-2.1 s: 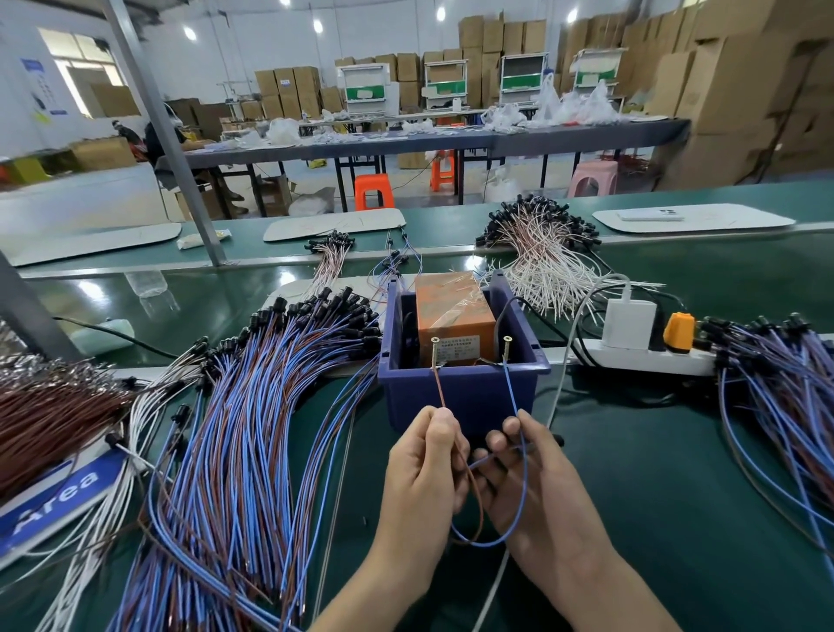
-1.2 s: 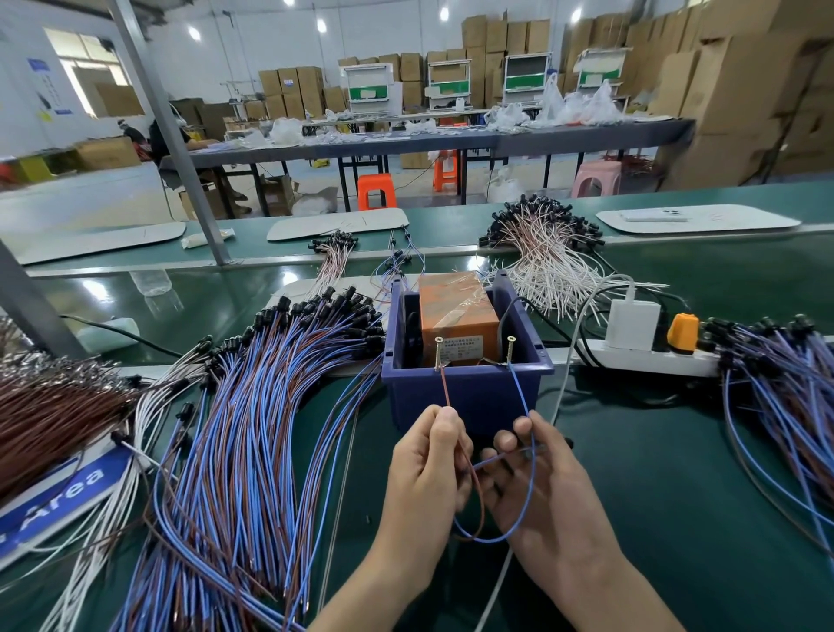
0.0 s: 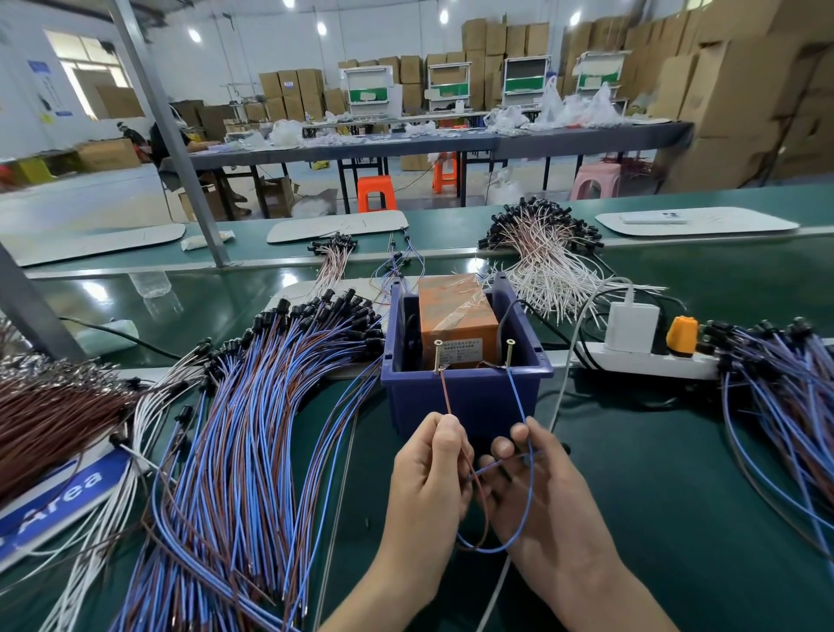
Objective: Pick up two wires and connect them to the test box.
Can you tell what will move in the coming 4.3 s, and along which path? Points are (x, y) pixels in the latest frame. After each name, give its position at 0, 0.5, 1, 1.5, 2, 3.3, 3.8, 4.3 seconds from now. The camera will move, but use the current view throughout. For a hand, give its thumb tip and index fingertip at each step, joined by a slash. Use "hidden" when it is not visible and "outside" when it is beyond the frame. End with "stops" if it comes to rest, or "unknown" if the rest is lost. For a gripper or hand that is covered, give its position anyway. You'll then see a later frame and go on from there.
blue and brown wire pair with black lamp end: (482, 545) (481, 548) (483, 548) (483, 549) (483, 549) (493, 473) (385, 381) (421, 178)
left hand: (451, 413)/(457, 462) (450, 414)/(454, 460) (452, 414)/(460, 462) (453, 413)/(459, 462) (453, 413)/(461, 461) (470, 437)/(477, 412) (272, 255)/(302, 241) (318, 146)/(325, 149)
right hand: (524, 419)/(514, 439) (521, 420)/(511, 440) (523, 420)/(510, 441) (522, 418)/(507, 437) (521, 418)/(504, 435) (488, 442)/(446, 451) (475, 364)/(420, 386) (513, 185)/(490, 186)

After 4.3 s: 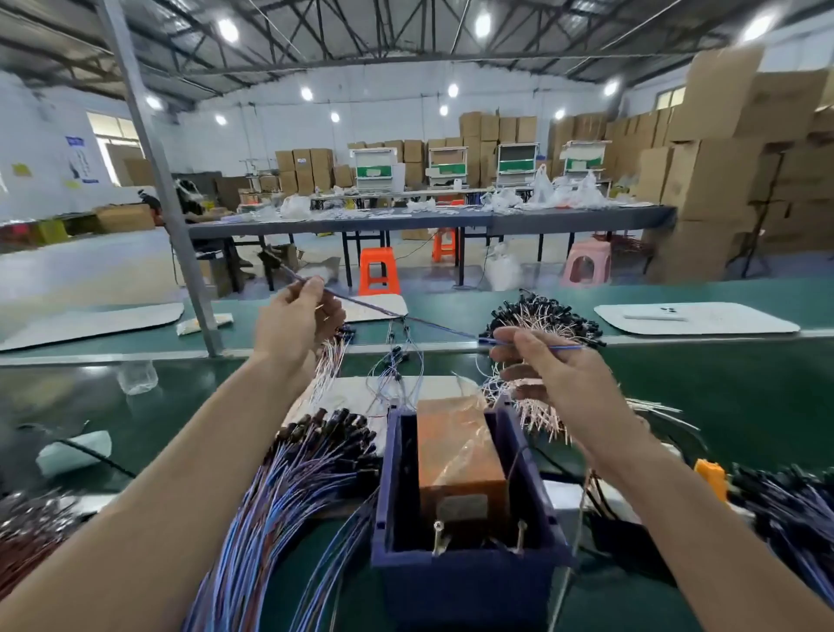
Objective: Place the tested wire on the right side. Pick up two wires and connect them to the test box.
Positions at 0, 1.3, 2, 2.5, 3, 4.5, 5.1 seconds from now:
blue and brown wire pair with black lamp end: hidden hidden hidden (157, 352) (442, 591) outside outside
left hand: (319, 282)/(326, 287) (280, 459)/(272, 463) (297, 447)/(297, 450) (129, 275)/(152, 307) (359, 546)/(391, 571) outside outside
right hand: (519, 337)/(495, 336) (583, 556)/(585, 514) (570, 617)/(573, 573) outside/(563, 585) outside/(513, 628) outside outside

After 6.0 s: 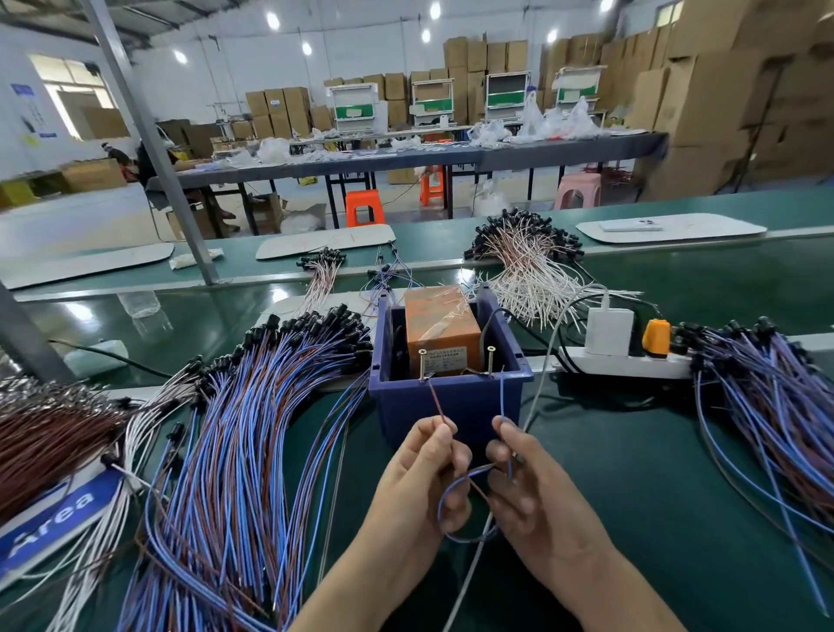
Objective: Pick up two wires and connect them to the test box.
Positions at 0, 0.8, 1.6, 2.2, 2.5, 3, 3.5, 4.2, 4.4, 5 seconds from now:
left hand: (459, 431)/(461, 436) (435, 420)/(444, 420) (435, 416)/(444, 418) (436, 418)/(443, 420) (434, 418)/(442, 422) (435, 419)/(445, 420) (439, 419)/(447, 423) (435, 418)/(444, 423) (434, 418)/(443, 422) (448, 425)/(461, 430)

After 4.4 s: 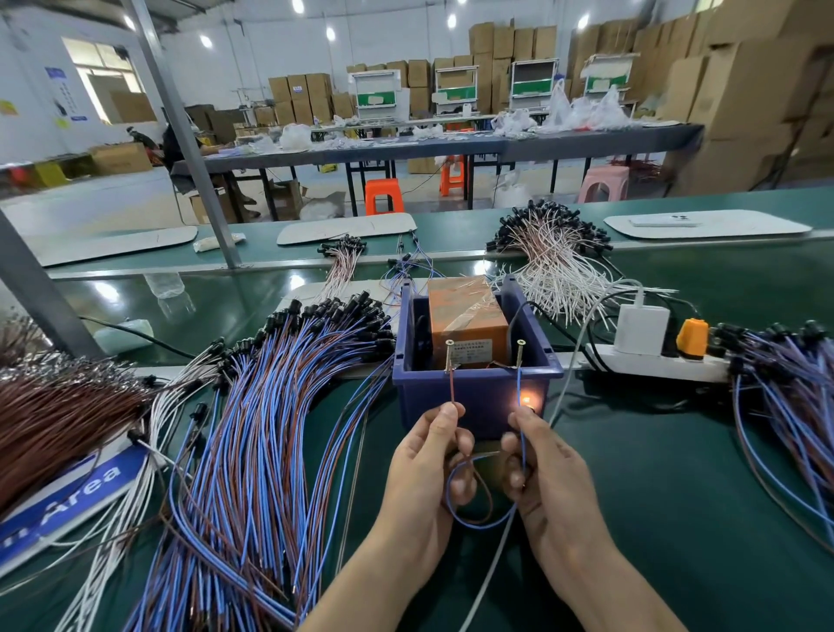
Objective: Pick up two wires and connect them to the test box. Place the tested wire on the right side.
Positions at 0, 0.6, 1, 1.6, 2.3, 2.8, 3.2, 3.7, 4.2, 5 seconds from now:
blue and brown wire pair with black lamp end: (472, 525) (485, 534) (500, 536) (508, 539) (669, 478) outside hidden hidden hidden hidden
left hand: (459, 411)/(467, 415) (474, 418)/(486, 424) (501, 442)/(515, 441) (494, 457)/(504, 485) (564, 433)/(588, 434) outside (793, 418)/(788, 406) (419, 444)/(395, 473) (283, 337)/(282, 341) (280, 328)/(285, 343)
right hand: (515, 412)/(502, 417) (525, 418)/(506, 424) (514, 426)/(498, 427) (510, 460)/(494, 440) (804, 505)/(805, 505) outside (815, 523)/(789, 496) (490, 442)/(471, 449) (500, 451)/(487, 446) (506, 448)/(488, 440)

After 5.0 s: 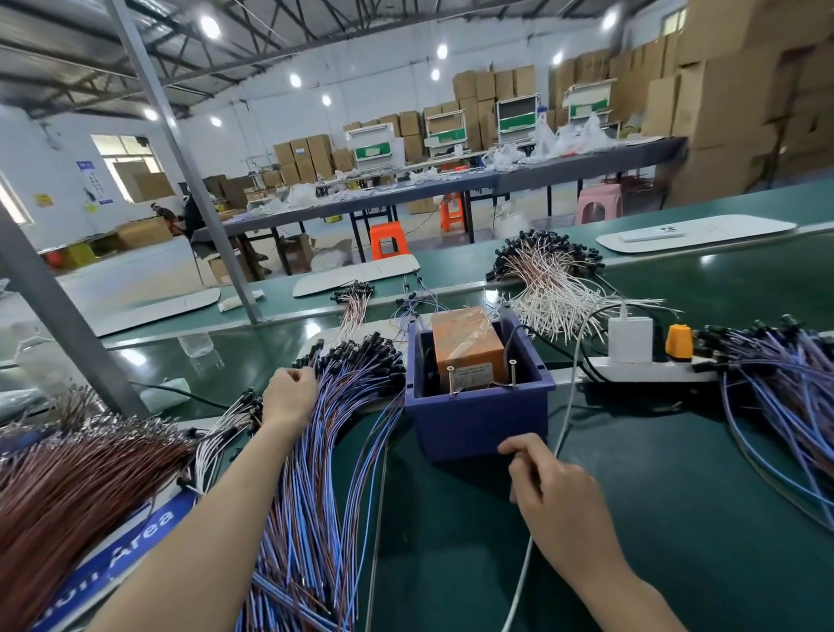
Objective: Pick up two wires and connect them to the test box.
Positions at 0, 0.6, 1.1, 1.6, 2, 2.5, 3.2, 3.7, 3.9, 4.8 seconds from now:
blue and brown wire pair with black lamp end: (297, 450) (236, 234) (482, 459) (495, 510) (505, 517) (489, 556) (501, 544) (494, 550) (492, 545) (492, 543)
left hand: (305, 372)/(309, 386) (188, 207)/(194, 191) (403, 410)/(419, 411) (479, 466)/(496, 449) (486, 467)/(497, 469) (486, 453)/(499, 442) (486, 449)/(506, 449) (469, 438)/(490, 457) (469, 434)/(486, 449) (475, 432)/(491, 449)
right hand: (513, 459)/(496, 453) (533, 458)/(510, 459) (555, 440)/(507, 440) (512, 460)/(492, 436) (497, 466)/(487, 447) (486, 479)/(469, 473) (500, 461)/(477, 452) (517, 446)/(507, 460) (517, 445)/(509, 459) (517, 450)/(513, 467)

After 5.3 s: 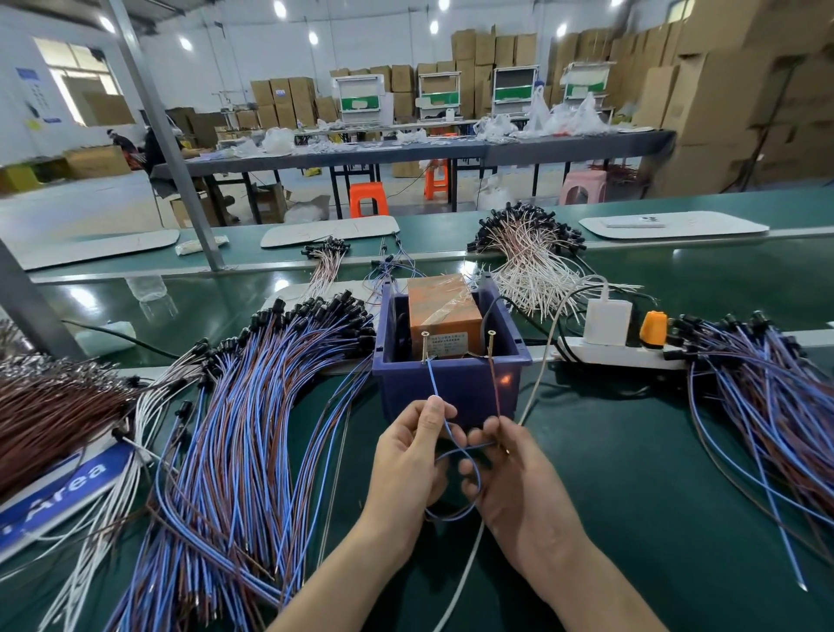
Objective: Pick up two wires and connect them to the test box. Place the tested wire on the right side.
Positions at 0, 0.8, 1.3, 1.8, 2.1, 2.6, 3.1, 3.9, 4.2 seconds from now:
blue and brown wire pair with black lamp end: (452, 517) (469, 523) (592, 506) (795, 427) (825, 435) hidden hidden hidden hidden
left hand: (443, 400)/(461, 421) (460, 430)/(454, 436) (506, 450)/(522, 450) (732, 264)/(748, 281) (781, 338)/(799, 348) (516, 427)/(528, 448) (295, 323)/(294, 339) (272, 328)/(280, 338) (271, 313)/(272, 315)
right hand: (493, 417)/(480, 431) (500, 427)/(469, 441) (726, 445)/(701, 450) outside outside/(830, 464) (532, 434)/(513, 437) (469, 435)/(455, 432) (479, 431)/(463, 432) (479, 432)/(464, 431)

